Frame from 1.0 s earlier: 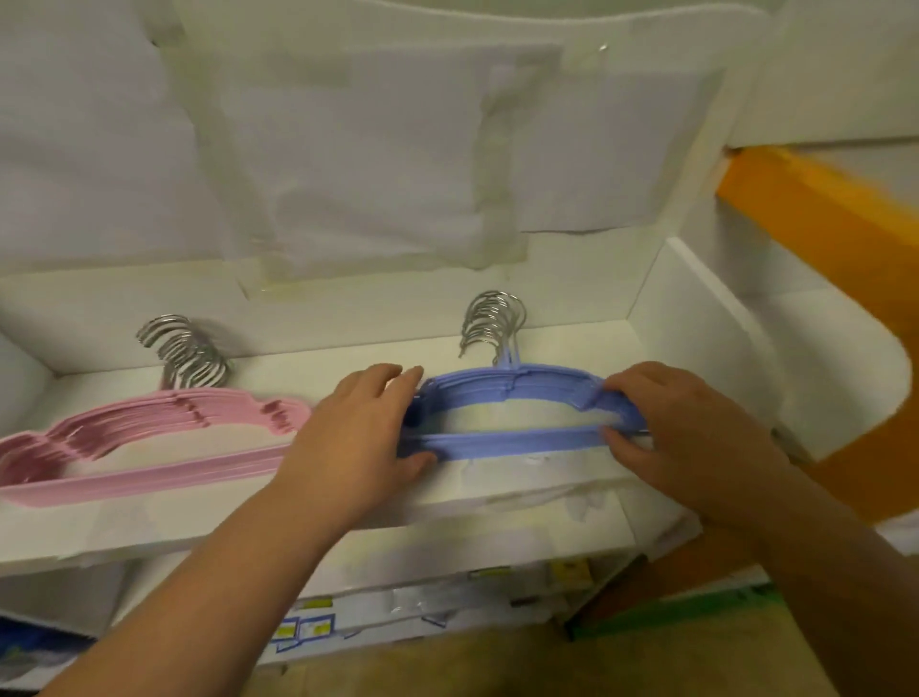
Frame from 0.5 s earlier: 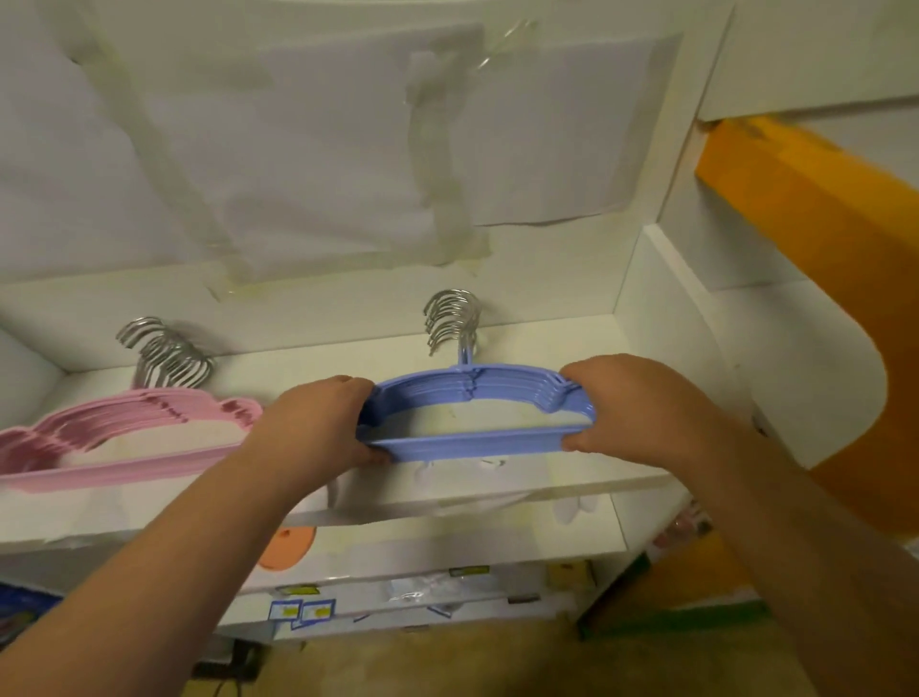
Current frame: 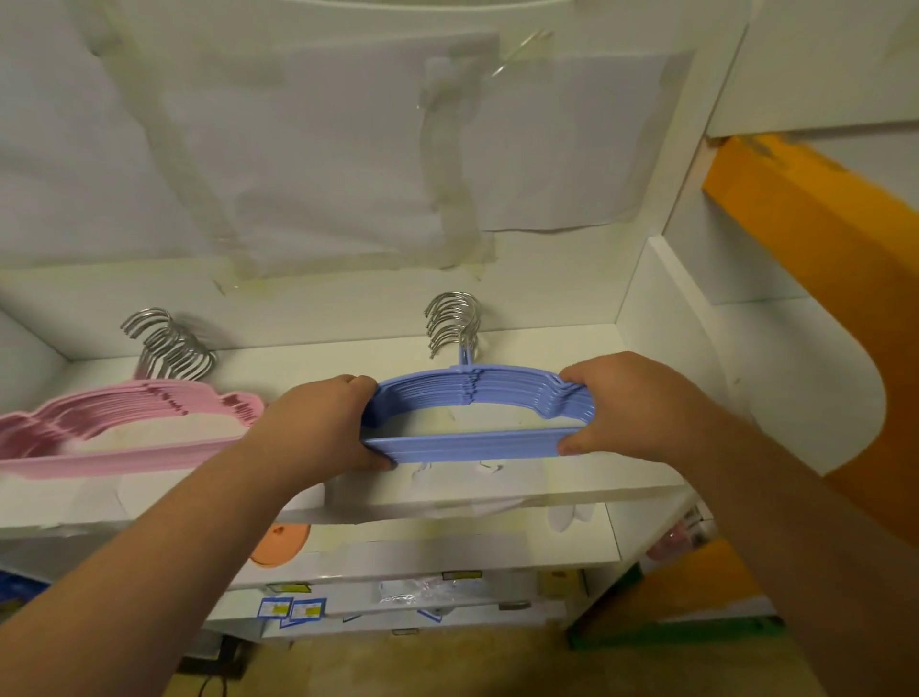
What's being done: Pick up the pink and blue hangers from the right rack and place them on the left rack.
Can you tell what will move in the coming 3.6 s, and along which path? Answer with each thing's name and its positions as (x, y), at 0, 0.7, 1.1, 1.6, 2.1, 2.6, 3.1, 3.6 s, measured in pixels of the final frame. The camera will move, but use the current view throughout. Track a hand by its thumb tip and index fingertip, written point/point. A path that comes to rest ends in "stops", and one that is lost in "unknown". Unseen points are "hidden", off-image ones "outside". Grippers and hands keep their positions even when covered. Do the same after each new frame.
left hand: (392, 457)/(367, 412) (405, 462)/(371, 410) (378, 461)/(367, 412) (374, 454)/(367, 410) stops
right hand: (560, 444)/(563, 400) (566, 444)/(567, 398) (569, 446)/(566, 402) (565, 447)/(567, 403) (558, 452)/(546, 380) (579, 442)/(588, 406) (565, 450)/(571, 403) (565, 451)/(570, 399)

